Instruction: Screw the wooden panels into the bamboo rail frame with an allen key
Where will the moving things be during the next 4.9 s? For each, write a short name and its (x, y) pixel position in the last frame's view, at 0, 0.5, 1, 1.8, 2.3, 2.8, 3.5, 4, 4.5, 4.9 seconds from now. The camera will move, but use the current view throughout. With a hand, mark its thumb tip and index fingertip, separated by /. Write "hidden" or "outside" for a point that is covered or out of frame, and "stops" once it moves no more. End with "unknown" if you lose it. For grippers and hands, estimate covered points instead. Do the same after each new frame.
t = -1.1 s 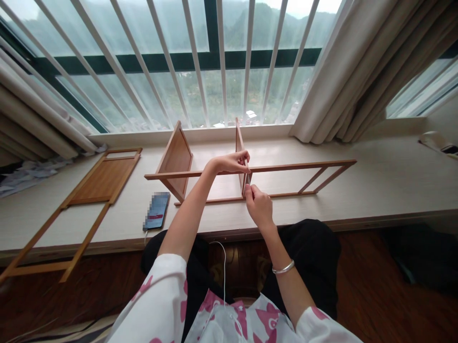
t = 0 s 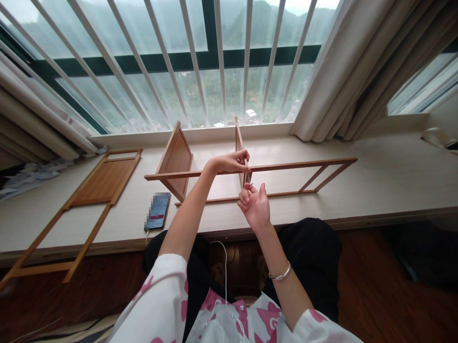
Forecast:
right hand: (263, 184)/(248, 188) (253, 189)/(248, 191) (254, 185)/(246, 192) (256, 184)/(248, 193) (252, 188)/(257, 194) (253, 182)/(246, 190) (253, 180)/(247, 189) (248, 183)/(247, 192) (253, 183)/(251, 191) (251, 184)/(251, 191)

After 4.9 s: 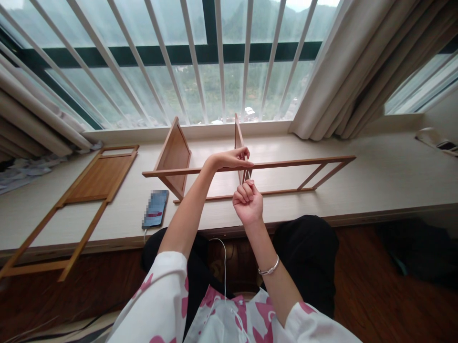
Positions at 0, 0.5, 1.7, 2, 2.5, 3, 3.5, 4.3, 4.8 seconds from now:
left hand: (253, 166)/(250, 161) (252, 163)/(250, 162) (252, 163)/(249, 162) (251, 163)/(250, 162) (251, 164)/(255, 153) (249, 164)/(249, 140) (249, 164)/(244, 142) stops
right hand: (253, 181)/(253, 188) (252, 186)/(249, 201) (249, 183)/(252, 191) (249, 182)/(249, 189) (250, 183)/(246, 196) (252, 181)/(249, 195) (250, 183)/(250, 188) (253, 184)/(245, 196) (249, 185)/(245, 192)

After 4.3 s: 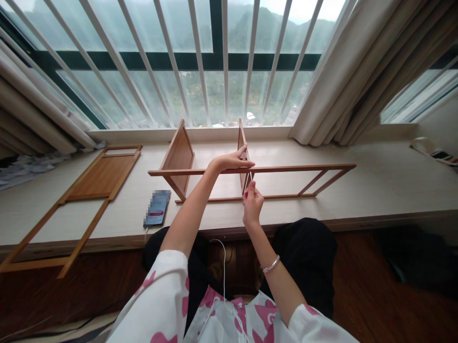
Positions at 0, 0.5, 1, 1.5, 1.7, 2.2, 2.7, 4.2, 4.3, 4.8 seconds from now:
small metal allen key: (251, 177) (251, 178) (252, 178) (251, 179) (252, 178) (252, 179) (252, 177) (252, 178) (252, 178) (250, 204)
right hand: (256, 184)/(248, 196) (252, 186)/(248, 193) (253, 185)/(247, 192) (255, 186)/(241, 198) (255, 184)/(245, 193) (253, 183)/(254, 190) (258, 183)/(248, 196) (252, 186)/(253, 192) (252, 185)/(254, 190) (255, 212)/(249, 217)

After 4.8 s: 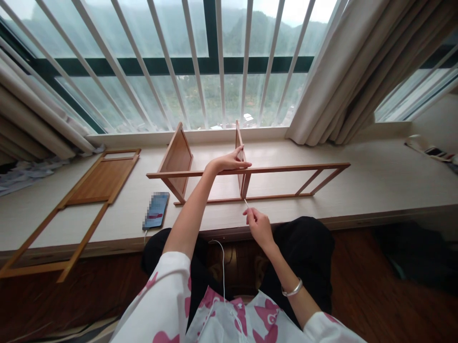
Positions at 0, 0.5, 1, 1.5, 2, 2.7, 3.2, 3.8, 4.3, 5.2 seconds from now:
small metal allen key: (246, 203) (276, 230) (255, 214) (238, 208) stops
bamboo rail frame with two wooden panels: (242, 172) (244, 171) (244, 171) (244, 171) (244, 171) (244, 171) (244, 171) (244, 171) (244, 171) (240, 159)
left hand: (250, 166)/(242, 146) (251, 159)/(244, 148) (238, 185)/(241, 182) (237, 211)/(238, 210) (236, 209)/(237, 210) (235, 209)/(238, 209) (235, 209)/(237, 210) (235, 210)/(236, 207) (220, 206)/(223, 197) (213, 191)/(213, 189)
right hand: (250, 211)/(245, 216) (283, 237)/(277, 237) (263, 220)/(257, 216) (243, 210)/(239, 209) (244, 208)/(240, 208) (244, 208)/(242, 208) (245, 208)/(243, 208) (256, 200)/(253, 200) (268, 199)/(266, 196) (262, 184)/(261, 183)

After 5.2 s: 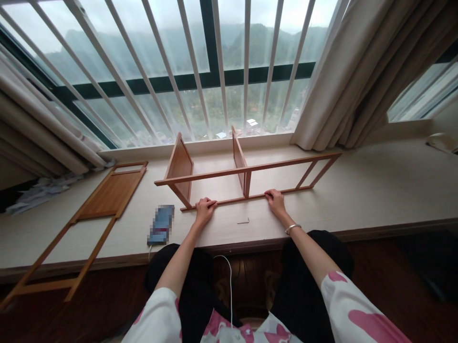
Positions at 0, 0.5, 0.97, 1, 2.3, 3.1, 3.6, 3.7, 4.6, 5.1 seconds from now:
right hand: (268, 196)/(266, 195) (267, 195)/(266, 194) (271, 198)/(268, 189) (271, 199)/(269, 188) (269, 228)/(263, 214) unknown

